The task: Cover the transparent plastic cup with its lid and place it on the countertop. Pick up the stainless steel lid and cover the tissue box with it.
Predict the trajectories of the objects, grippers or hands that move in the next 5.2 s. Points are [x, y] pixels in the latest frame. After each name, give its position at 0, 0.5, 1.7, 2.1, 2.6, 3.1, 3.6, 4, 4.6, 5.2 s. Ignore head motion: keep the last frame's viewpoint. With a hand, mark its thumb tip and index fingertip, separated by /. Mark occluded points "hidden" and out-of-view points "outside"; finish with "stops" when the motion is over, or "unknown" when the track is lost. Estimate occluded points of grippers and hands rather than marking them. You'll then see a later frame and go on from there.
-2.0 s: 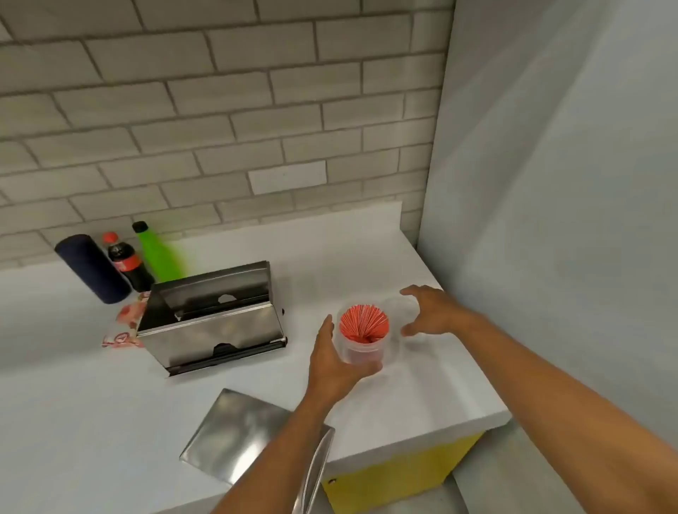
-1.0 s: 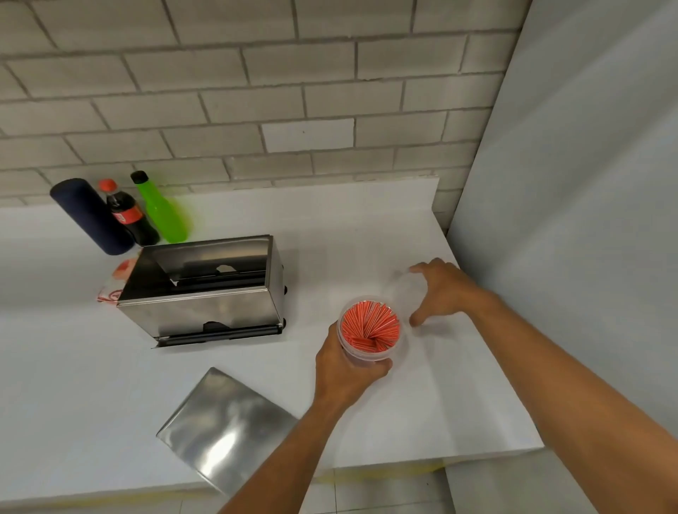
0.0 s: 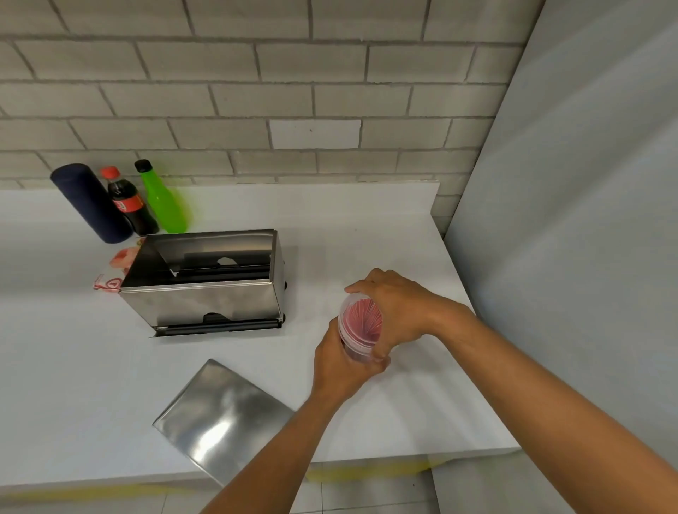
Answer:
stainless steel lid: [226, 423] [226, 423] [226, 423] [226, 423] [226, 423] [226, 423] [226, 423] [226, 423] [249, 434] [243, 439]
left hand: [394, 359]/[354, 316] [395, 359]/[354, 314] [397, 358]/[356, 312] [395, 359]/[356, 313] [394, 359]/[355, 315] [395, 359]/[360, 314] [398, 359]/[360, 315] [360, 365]/[318, 312] [213, 422]/[173, 397] [209, 430]/[179, 399]
right hand: [377, 360]/[347, 287] [375, 361]/[347, 291] [391, 370]/[346, 288] [383, 365]/[351, 291] [384, 364]/[347, 296] [399, 362]/[343, 302] [392, 364]/[346, 299] [376, 371]/[332, 287] [286, 444]/[291, 403] [275, 489]/[295, 504]

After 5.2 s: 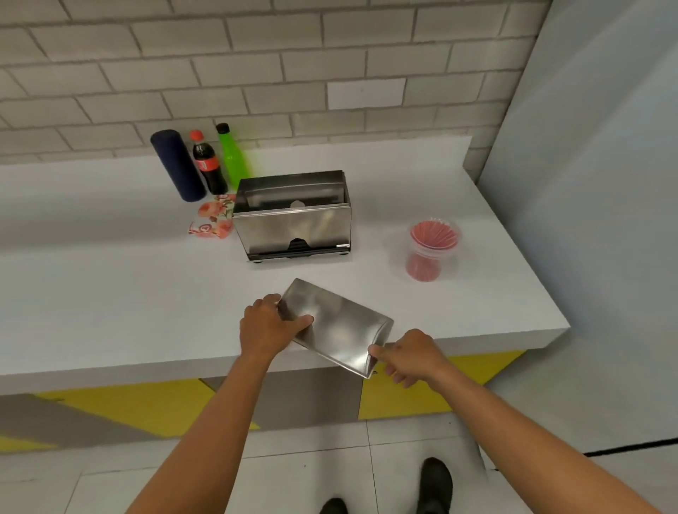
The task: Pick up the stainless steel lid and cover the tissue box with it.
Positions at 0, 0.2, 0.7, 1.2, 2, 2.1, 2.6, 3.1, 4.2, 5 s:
stainless steel lid: [336, 326] [332, 326] [328, 312] [321, 300] [280, 211] [279, 203] [287, 191] stops
left hand: [311, 318]/[280, 302] [310, 320]/[280, 304] [301, 317]/[272, 294] [283, 297]/[269, 289] [238, 236]/[218, 215] [237, 224]/[217, 201] [246, 209]/[232, 185] [247, 199]/[233, 182] [246, 196]/[238, 196] [249, 195]/[244, 189]
right hand: [371, 351]/[384, 367] [366, 356]/[376, 369] [365, 332]/[378, 334] [369, 334]/[377, 319] [337, 217]/[340, 202] [334, 209]/[338, 194] [339, 201]/[341, 188] [340, 192]/[341, 182] [342, 190]/[348, 189] [347, 191]/[352, 196]

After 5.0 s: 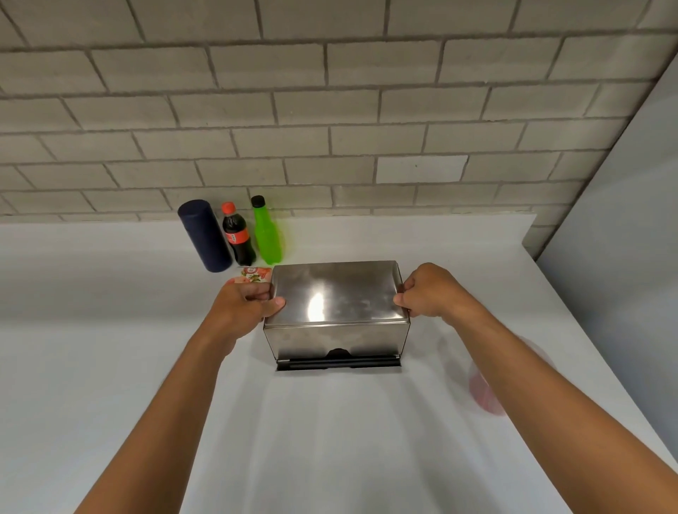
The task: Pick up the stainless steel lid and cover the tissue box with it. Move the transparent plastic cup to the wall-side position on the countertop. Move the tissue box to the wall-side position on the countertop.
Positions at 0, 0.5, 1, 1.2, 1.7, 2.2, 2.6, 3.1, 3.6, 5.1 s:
clear plastic cup of red straws: [494, 387] [494, 387] [494, 387] [494, 387] [508, 379] [513, 344] [504, 299] [484, 261] [476, 246] [472, 246]
clear round plastic lid: [535, 353] [535, 353] [535, 353] [535, 353] [519, 366] [520, 333] [509, 287] [490, 249] [480, 234] [477, 232]
left hand: [286, 300]/[280, 293] [285, 301]/[280, 296] [370, 299]/[369, 281] [443, 357]/[444, 339] [499, 409]/[487, 358] [508, 366]/[495, 328] [493, 316]/[489, 291] [489, 276]/[477, 252] [475, 262]/[471, 237] [341, 316]/[311, 254]
right hand: [405, 300]/[408, 302] [408, 305]/[407, 308] [495, 307]/[509, 280] [549, 374]/[578, 332] [510, 421]/[538, 384] [520, 375]/[524, 336] [515, 322]/[510, 292] [494, 285]/[492, 259] [485, 268]/[484, 245] [433, 325]/[436, 269]

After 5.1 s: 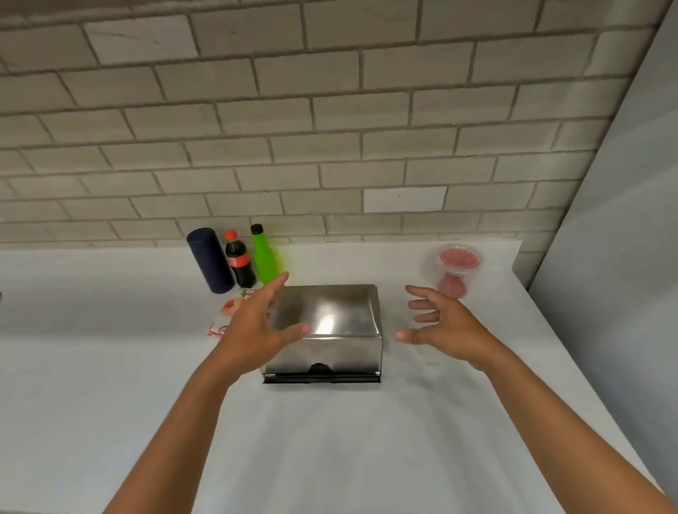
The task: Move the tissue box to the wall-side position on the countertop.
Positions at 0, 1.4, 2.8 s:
stainless steel lid: [326, 311] [321, 302] [356, 249]
stainless steel tissue box: [324, 353] [325, 343] [358, 287]
left hand: [309, 327]/[287, 272] [281, 334]/[279, 295] [321, 280]/[323, 244]
right hand: [396, 339]/[405, 289] [357, 340]/[368, 289] [388, 279]/[392, 242]

